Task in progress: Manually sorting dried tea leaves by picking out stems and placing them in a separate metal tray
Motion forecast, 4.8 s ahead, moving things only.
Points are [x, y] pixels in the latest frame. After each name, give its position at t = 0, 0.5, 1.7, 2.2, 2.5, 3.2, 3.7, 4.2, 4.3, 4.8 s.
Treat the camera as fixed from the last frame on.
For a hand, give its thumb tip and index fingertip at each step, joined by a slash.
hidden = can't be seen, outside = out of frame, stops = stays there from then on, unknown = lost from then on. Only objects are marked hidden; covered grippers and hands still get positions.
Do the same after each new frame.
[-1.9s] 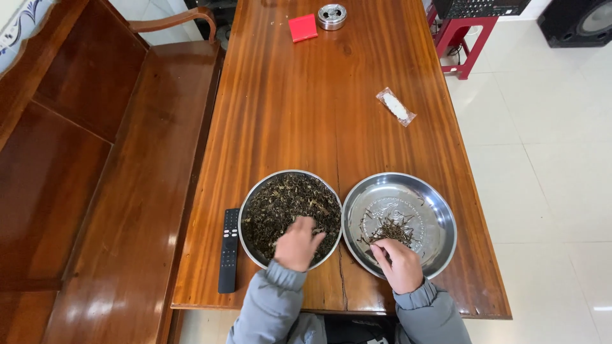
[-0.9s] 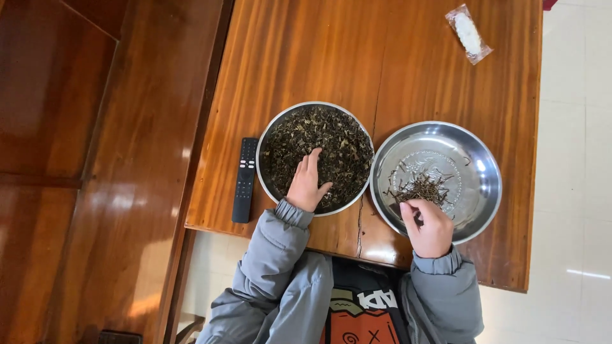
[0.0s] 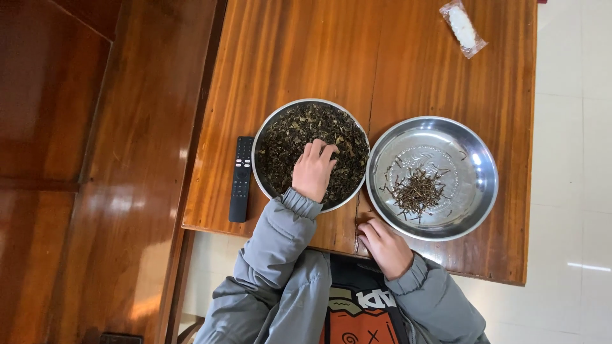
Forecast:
left hand: [334, 162]/[334, 152] [334, 158]/[329, 155] [364, 177]/[357, 179] [353, 170]/[344, 148] [354, 172]/[345, 148] [346, 173]/[349, 165] [372, 200]/[379, 197] [337, 179]/[330, 157] [335, 184]/[326, 154] [326, 177]/[326, 164]
right hand: [359, 234]/[360, 227] [358, 230]/[361, 229] [361, 199]/[362, 185] [396, 202]/[404, 186] [404, 203]/[411, 191] [380, 203]/[386, 191] [377, 205]/[384, 202] [420, 195]/[424, 194] [419, 196]/[425, 193] [415, 198]/[419, 196]

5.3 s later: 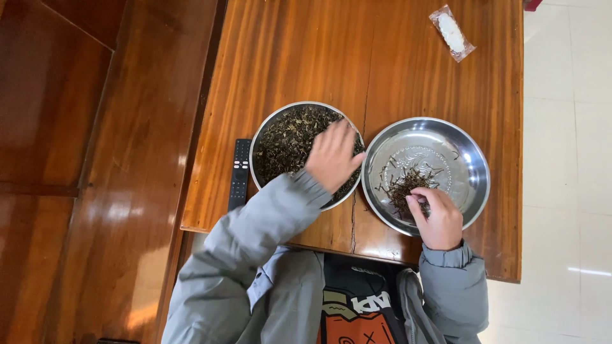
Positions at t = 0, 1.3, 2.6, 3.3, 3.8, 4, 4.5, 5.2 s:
metal tray with tea stems: [427, 177] [439, 179] [443, 180] [443, 180] [431, 180] [427, 181] stops
left hand: [369, 152]/[353, 130] [381, 137]/[370, 111] [377, 145]/[371, 113] [344, 173]/[342, 145] [312, 180]/[313, 154] [306, 176]/[297, 163] [335, 192]/[356, 143] [346, 189]/[352, 155]
right hand: [409, 196]/[414, 193] [397, 225]/[408, 225] [397, 222]/[406, 222] [397, 222]/[405, 223] [388, 225]/[395, 226] [385, 226]/[393, 228] stops

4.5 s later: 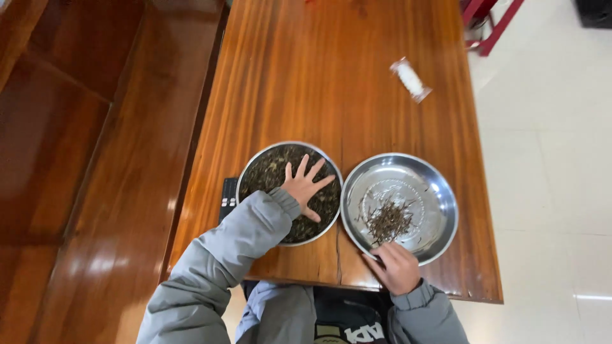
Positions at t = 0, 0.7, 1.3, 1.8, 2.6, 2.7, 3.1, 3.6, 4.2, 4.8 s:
left hand: [318, 223]/[334, 176] [328, 219]/[331, 187] [315, 202]/[322, 185] [295, 192]/[296, 176] [298, 192]/[292, 194] [294, 192]/[292, 194] [292, 191]/[290, 195] [304, 202]/[299, 205] [361, 243]/[359, 242] [328, 214]/[328, 208]
right hand: [363, 256]/[371, 255] [363, 256]/[371, 255] [366, 255]/[373, 256] [365, 256]/[371, 257] [366, 256]/[371, 253] [367, 256]/[372, 253] [368, 253]/[372, 250] [349, 247]/[355, 241] [365, 243]/[367, 244] [381, 239]/[384, 237]

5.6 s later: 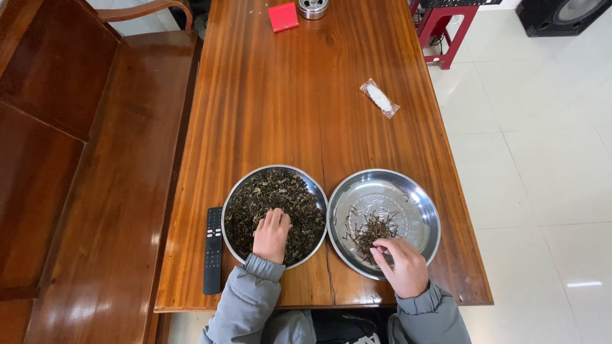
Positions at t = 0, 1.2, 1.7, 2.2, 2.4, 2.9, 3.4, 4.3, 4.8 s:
dried tea stem: hidden [355, 265] [380, 276] [379, 270] [374, 258] hidden hidden hidden hidden
left hand: [290, 228]/[285, 222] [349, 271]/[351, 264] [376, 287]/[386, 282] [371, 280]/[379, 277] [357, 271]/[360, 254] [290, 280]/[286, 290] [288, 280]/[286, 289] [291, 281]/[286, 295] [289, 285]/[285, 294]
right hand: [373, 249]/[376, 244] [357, 268]/[362, 261] [382, 279]/[380, 276] [377, 275]/[377, 275] [379, 264]/[381, 259] [454, 266]/[460, 264] [444, 265]/[445, 263] [439, 259]/[442, 264] [439, 257]/[444, 263]

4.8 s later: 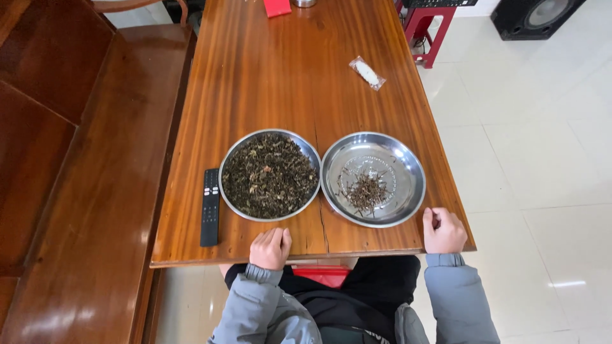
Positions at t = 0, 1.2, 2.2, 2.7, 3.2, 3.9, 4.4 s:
left hand: [286, 231]/[282, 242] [154, 218]/[158, 229] [156, 214]/[153, 227] [154, 214]/[157, 230] [155, 214]/[158, 231] [156, 219]/[150, 229] [156, 216]/[150, 226]
right hand: [426, 209]/[431, 214] [449, 203]/[461, 217] [443, 204]/[457, 212] [447, 203]/[459, 216] [446, 203]/[458, 217] [441, 204]/[456, 213] [441, 202]/[455, 212]

